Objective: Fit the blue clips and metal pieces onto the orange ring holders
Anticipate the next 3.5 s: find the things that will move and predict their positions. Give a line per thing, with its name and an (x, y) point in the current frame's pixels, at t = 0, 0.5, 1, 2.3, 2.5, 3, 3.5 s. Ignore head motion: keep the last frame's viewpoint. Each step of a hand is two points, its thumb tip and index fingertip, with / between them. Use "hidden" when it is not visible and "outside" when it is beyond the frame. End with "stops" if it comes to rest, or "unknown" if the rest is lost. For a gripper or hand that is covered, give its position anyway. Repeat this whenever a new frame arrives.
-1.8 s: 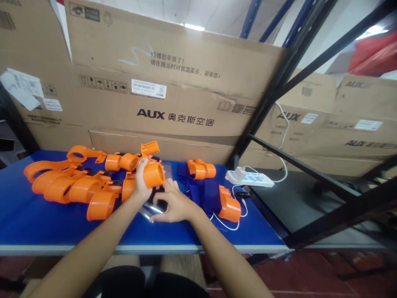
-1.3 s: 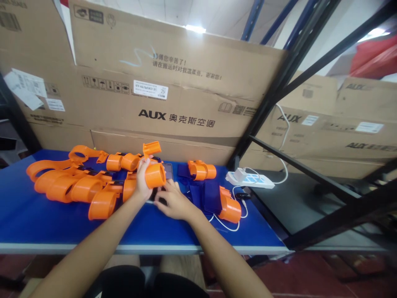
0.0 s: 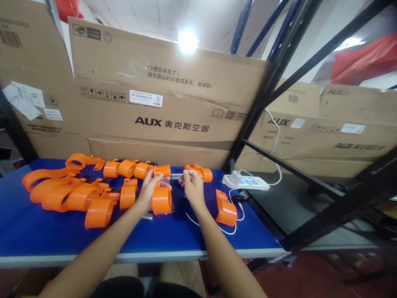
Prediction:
orange ring holder: (161, 196) (162, 195) (161, 198) (160, 201) (160, 201) (169, 201) (157, 192)
silver metal strip: (177, 176) (172, 178) (179, 169) (176, 172) (175, 172) (179, 172) (176, 168)
left hand: (164, 174)/(161, 172) (163, 173)/(159, 172) (164, 179)/(163, 174) (165, 180)/(166, 176) (165, 180)/(165, 177) (168, 179)/(170, 174) (160, 170)/(163, 171)

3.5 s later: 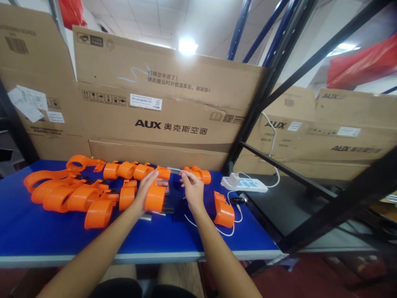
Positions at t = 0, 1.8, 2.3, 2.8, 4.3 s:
silver metal strip: (174, 170) hidden hidden (162, 169) hidden
black plastic piece: hidden (168, 202) (167, 208) (178, 179) (162, 171)
right hand: (183, 173)/(180, 170) (164, 209)/(165, 203) (163, 216)/(164, 207) (175, 181)/(175, 177) (179, 189)/(179, 183)

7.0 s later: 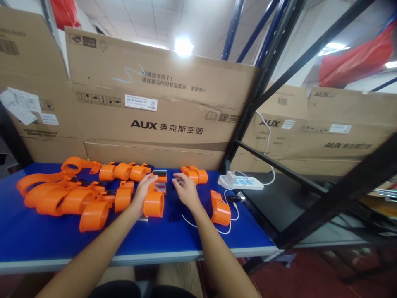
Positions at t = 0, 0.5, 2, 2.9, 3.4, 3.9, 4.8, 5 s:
orange ring holder: (154, 200) (154, 200) (154, 200) (159, 205) (159, 205) (164, 213) (159, 208) (158, 200)
left hand: (158, 177)/(155, 176) (158, 177)/(155, 177) (158, 176)/(156, 177) (162, 180)/(159, 176) (162, 180)/(159, 177) (169, 185)/(166, 173) (161, 176)/(165, 178) (152, 170)/(160, 174)
right hand: (173, 179)/(173, 175) (176, 179)/(177, 178) (171, 179)/(172, 177) (169, 183)/(167, 181) (168, 184)/(165, 180) (174, 177)/(169, 173) (170, 177)/(169, 177) (187, 172)/(183, 173)

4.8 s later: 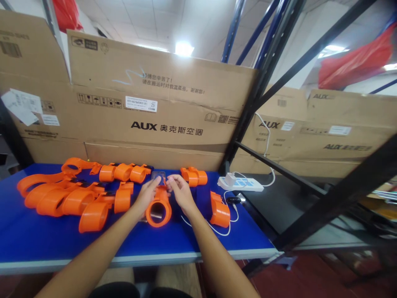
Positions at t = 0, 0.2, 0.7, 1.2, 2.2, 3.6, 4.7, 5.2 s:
orange ring holder: (159, 209) (158, 201) (157, 202) (158, 202) (159, 201) (159, 200) (168, 192) (168, 191)
blue plastic clip: hidden hidden hidden (176, 188) (164, 171) (166, 181) (164, 178) (165, 176)
left hand: (161, 177)/(165, 179) (152, 171)/(160, 175) (153, 172)/(158, 175) (150, 171)/(161, 175) (149, 171)/(158, 169) (151, 172)/(158, 172) (155, 175)/(154, 172) (154, 175)/(153, 170)
right hand: (170, 178)/(169, 178) (187, 173)/(183, 174) (194, 172)/(192, 172) (173, 187)/(172, 190) (180, 173)/(176, 171) (170, 180)/(167, 178) (173, 183)/(170, 177) (172, 182)/(172, 172)

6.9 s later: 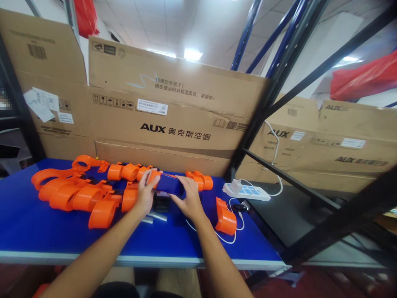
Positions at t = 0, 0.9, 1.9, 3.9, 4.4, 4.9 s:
orange ring holder: (164, 181) (165, 187) (184, 176) hidden (182, 179) (182, 179)
orange ring holder: (130, 198) (130, 198) (130, 198) (155, 171) (150, 175) (148, 183)
blue plastic clip: (168, 185) (161, 176) hidden hidden hidden hidden
left hand: (158, 176)/(155, 171) (153, 172)/(159, 176) (156, 173)/(160, 180) unknown
right hand: (172, 193)/(176, 175) (172, 191)/(171, 177) (190, 177)/(187, 180) (155, 184)/(149, 160) (171, 176)/(169, 172) (156, 212)/(158, 208)

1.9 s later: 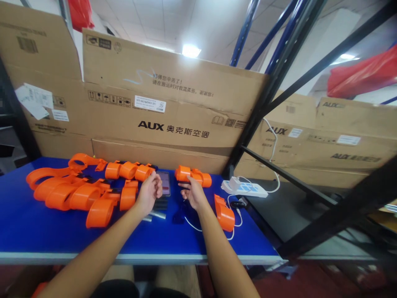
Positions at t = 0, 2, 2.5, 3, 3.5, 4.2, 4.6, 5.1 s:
orange ring holder: (128, 196) (153, 169) (148, 173) (146, 181) (147, 183) (143, 182) (147, 186) (150, 189)
silver metal strip: hidden hidden (157, 213) (156, 215) (149, 212) (159, 187) (168, 179) (164, 178)
right hand: (188, 174)/(186, 178) (153, 182)/(147, 157) (169, 174)/(167, 169) (154, 210)/(156, 205) (149, 214)/(151, 210) (162, 185)/(160, 185) (172, 178)/(173, 177) (166, 183)/(164, 178)

